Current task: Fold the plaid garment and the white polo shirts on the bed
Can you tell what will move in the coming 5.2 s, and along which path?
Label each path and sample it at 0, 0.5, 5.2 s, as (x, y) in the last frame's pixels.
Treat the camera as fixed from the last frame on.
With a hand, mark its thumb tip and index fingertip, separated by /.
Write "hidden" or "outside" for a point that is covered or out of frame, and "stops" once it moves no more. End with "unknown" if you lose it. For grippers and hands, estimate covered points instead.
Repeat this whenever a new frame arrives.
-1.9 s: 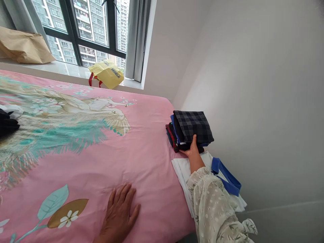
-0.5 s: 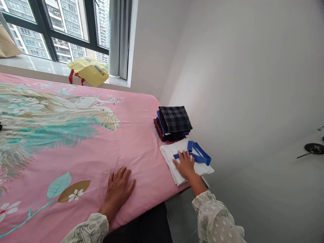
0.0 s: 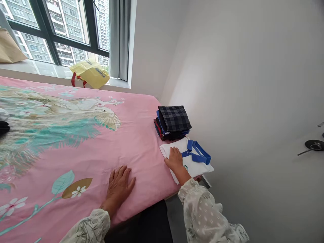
left hand: (133, 178)/(131, 169) (132, 178)/(131, 170) outside
right hand: (168, 158)/(172, 148) (164, 146)/(166, 142) (159, 218)/(158, 212)

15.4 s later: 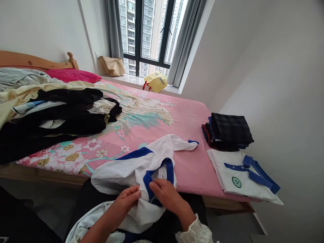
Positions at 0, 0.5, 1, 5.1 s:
white and blue long-sleeved polo shirt: (139, 179) (150, 184) (171, 166) (150, 202)
left hand: (142, 189)/(145, 194) (126, 168)/(126, 166) (151, 137)/(150, 121) (108, 195)/(98, 205)
right hand: (153, 182)/(156, 191) (187, 216)/(187, 215) (221, 101)/(225, 92) outside/(205, 242)

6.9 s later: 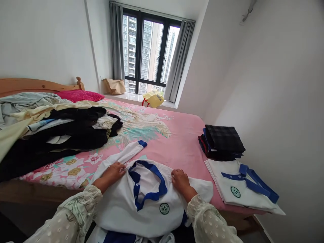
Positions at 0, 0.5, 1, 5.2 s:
white and blue long-sleeved polo shirt: (149, 209) (153, 191) (168, 211) (163, 193)
left hand: (125, 170)/(126, 168) (101, 139)/(102, 142) (125, 148)/(126, 143) (148, 188)/(149, 187)
right hand: (175, 178)/(172, 177) (219, 150)/(218, 150) (245, 160)/(242, 154) (183, 181)/(183, 178)

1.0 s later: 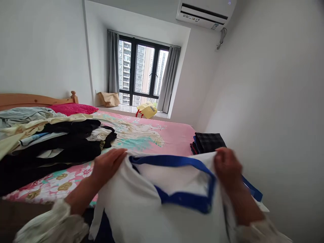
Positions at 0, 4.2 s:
white and blue long-sleeved polo shirt: (159, 209) (157, 200)
left hand: (121, 155)/(122, 152) (142, 196)/(144, 196)
right hand: (221, 159)/(220, 155) (177, 188)/(177, 185)

